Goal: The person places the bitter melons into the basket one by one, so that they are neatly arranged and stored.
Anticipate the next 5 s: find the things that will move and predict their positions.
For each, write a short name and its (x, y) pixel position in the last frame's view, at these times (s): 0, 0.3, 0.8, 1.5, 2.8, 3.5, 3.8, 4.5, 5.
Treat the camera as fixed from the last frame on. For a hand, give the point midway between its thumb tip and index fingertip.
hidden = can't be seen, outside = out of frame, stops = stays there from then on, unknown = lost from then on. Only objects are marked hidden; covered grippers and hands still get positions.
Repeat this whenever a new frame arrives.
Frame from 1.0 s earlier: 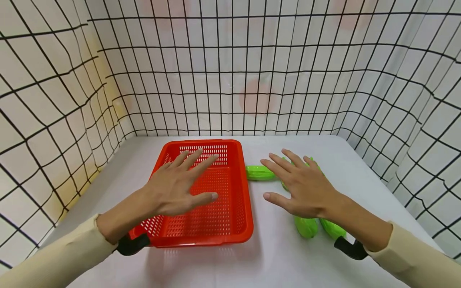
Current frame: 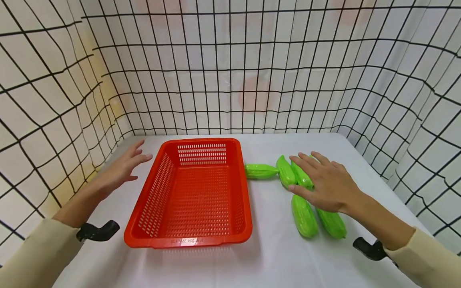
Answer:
green bitter melon: (331, 218) (331, 218) (331, 218) (331, 218) (330, 217) (331, 214) (328, 201) (295, 171) (252, 167)
left hand: (151, 147) (147, 151) (157, 157) (163, 164) stops
right hand: (292, 172) (305, 169) (319, 171) (319, 199) (334, 215) (332, 214) (327, 203) (296, 179) (253, 174)

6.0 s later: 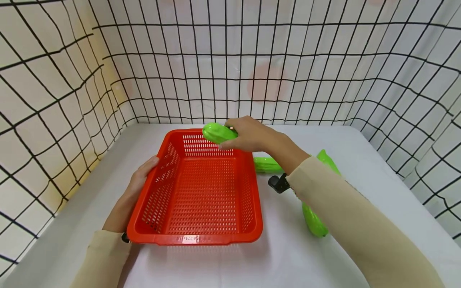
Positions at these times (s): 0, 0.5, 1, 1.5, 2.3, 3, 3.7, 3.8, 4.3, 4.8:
green bitter melon: (220, 134) (208, 134) (204, 146) (206, 150) (209, 156) stops
right hand: (225, 142) (212, 144) (212, 154) (216, 153) (219, 159) (218, 161) (218, 161) (217, 160) (214, 159) (201, 152)

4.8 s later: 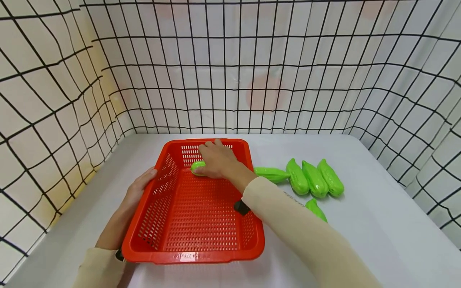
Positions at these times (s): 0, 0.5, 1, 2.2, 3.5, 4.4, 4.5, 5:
green bitter melon: (317, 212) (317, 212) (317, 212) (317, 212) (313, 227) (303, 221) (301, 220) (285, 205)
right hand: (200, 162) (180, 170) (191, 183) (283, 206) (318, 221) (309, 212) (307, 211) (292, 197)

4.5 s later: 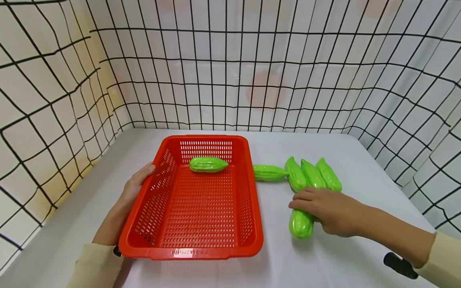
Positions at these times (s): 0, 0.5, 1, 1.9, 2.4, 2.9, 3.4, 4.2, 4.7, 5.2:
green bitter melon: (303, 219) (288, 204) (264, 197) (225, 164) (215, 158) (206, 164) (206, 165) (204, 170) (205, 174) (205, 176)
right hand: (306, 210) (292, 196) (266, 189) (232, 166) (221, 161) (214, 165) (216, 168) (213, 171) (215, 174) (215, 176)

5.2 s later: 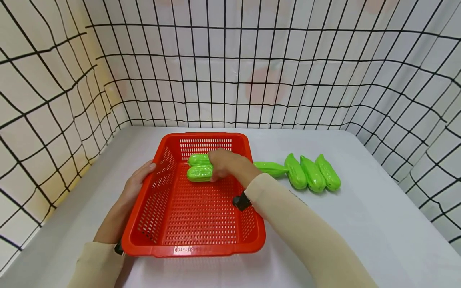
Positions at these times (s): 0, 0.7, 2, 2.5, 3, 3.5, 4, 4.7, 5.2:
green bitter melon: (270, 170) (270, 170) (270, 170) (270, 170) (270, 170) (270, 171) (270, 171) (269, 157) (269, 144)
right hand: (215, 173) (216, 174) (248, 148) (261, 145) (268, 157) (270, 168) (270, 171) (273, 158) (274, 146)

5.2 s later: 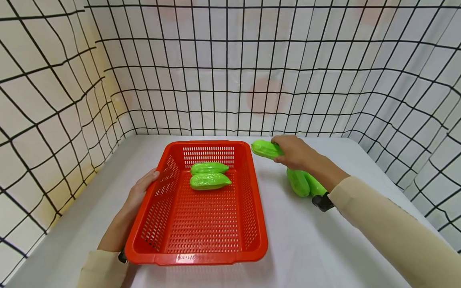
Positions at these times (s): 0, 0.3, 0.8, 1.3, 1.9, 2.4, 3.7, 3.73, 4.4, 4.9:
green bitter melon: (269, 150) (262, 147) (238, 147) (216, 151) (200, 165) (201, 181) (206, 195) stops
right hand: (275, 152) (268, 149) (245, 149) (225, 154) (208, 168) (210, 181) (214, 196) (214, 195) (212, 194) (209, 188)

